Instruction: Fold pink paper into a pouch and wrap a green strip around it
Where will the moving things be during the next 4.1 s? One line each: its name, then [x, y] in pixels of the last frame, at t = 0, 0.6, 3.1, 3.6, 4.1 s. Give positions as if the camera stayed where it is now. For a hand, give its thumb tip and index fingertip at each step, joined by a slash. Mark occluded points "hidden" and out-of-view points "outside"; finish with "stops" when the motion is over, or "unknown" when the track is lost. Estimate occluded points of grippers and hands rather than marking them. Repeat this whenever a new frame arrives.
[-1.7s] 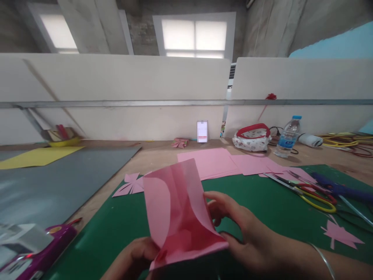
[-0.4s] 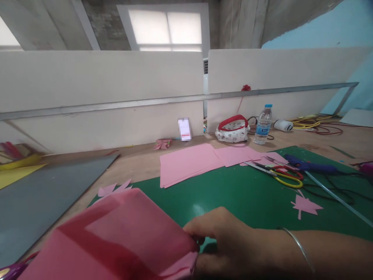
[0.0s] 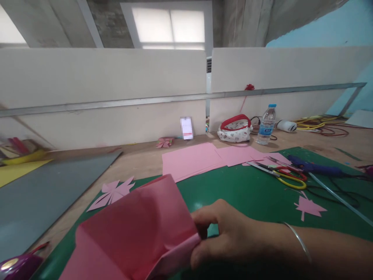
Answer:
folded pink paper pouch: [134, 232] [170, 218] [179, 230] [181, 245] [179, 246]
right hand: [187, 270]/[188, 262] [196, 235]/[187, 234] [181, 266]/[173, 255] [181, 269]/[168, 261] [183, 262]/[186, 262]

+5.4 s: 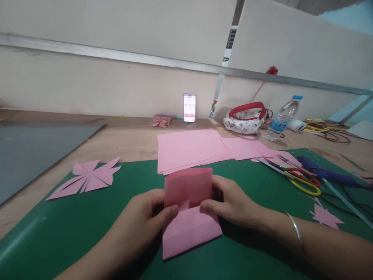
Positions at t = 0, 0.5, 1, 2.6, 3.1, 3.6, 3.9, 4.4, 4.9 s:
folded pink paper pouch: [189, 212] [186, 213] [181, 212] [192, 214] [191, 202] [207, 213] [199, 218] [196, 213] [197, 211]
right hand: [202, 208]/[196, 193] [208, 194]/[208, 194] [205, 272]/[202, 246] [206, 222]/[196, 177] [210, 217]/[197, 181] [211, 252]/[191, 195] [217, 238]/[196, 213] [206, 236]/[187, 201] [198, 246]/[186, 177]

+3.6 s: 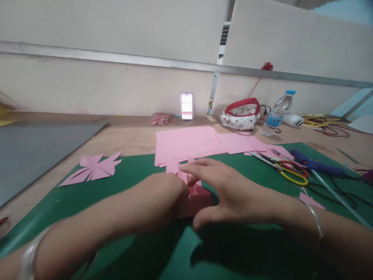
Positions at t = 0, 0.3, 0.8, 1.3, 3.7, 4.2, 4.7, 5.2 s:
folded pink paper pouch: [192, 194] [186, 199] [186, 196] [187, 195] [190, 201] [191, 187] [187, 191] [187, 194]
left hand: [180, 209]/[175, 217] [171, 206]/[178, 214] unknown
right hand: [193, 223]/[178, 178] [201, 215]/[184, 196] [193, 215]/[178, 187] [188, 225]/[178, 167] [209, 225]/[191, 208] [204, 219]/[199, 223] [208, 224]/[210, 232] [205, 225]/[198, 220]

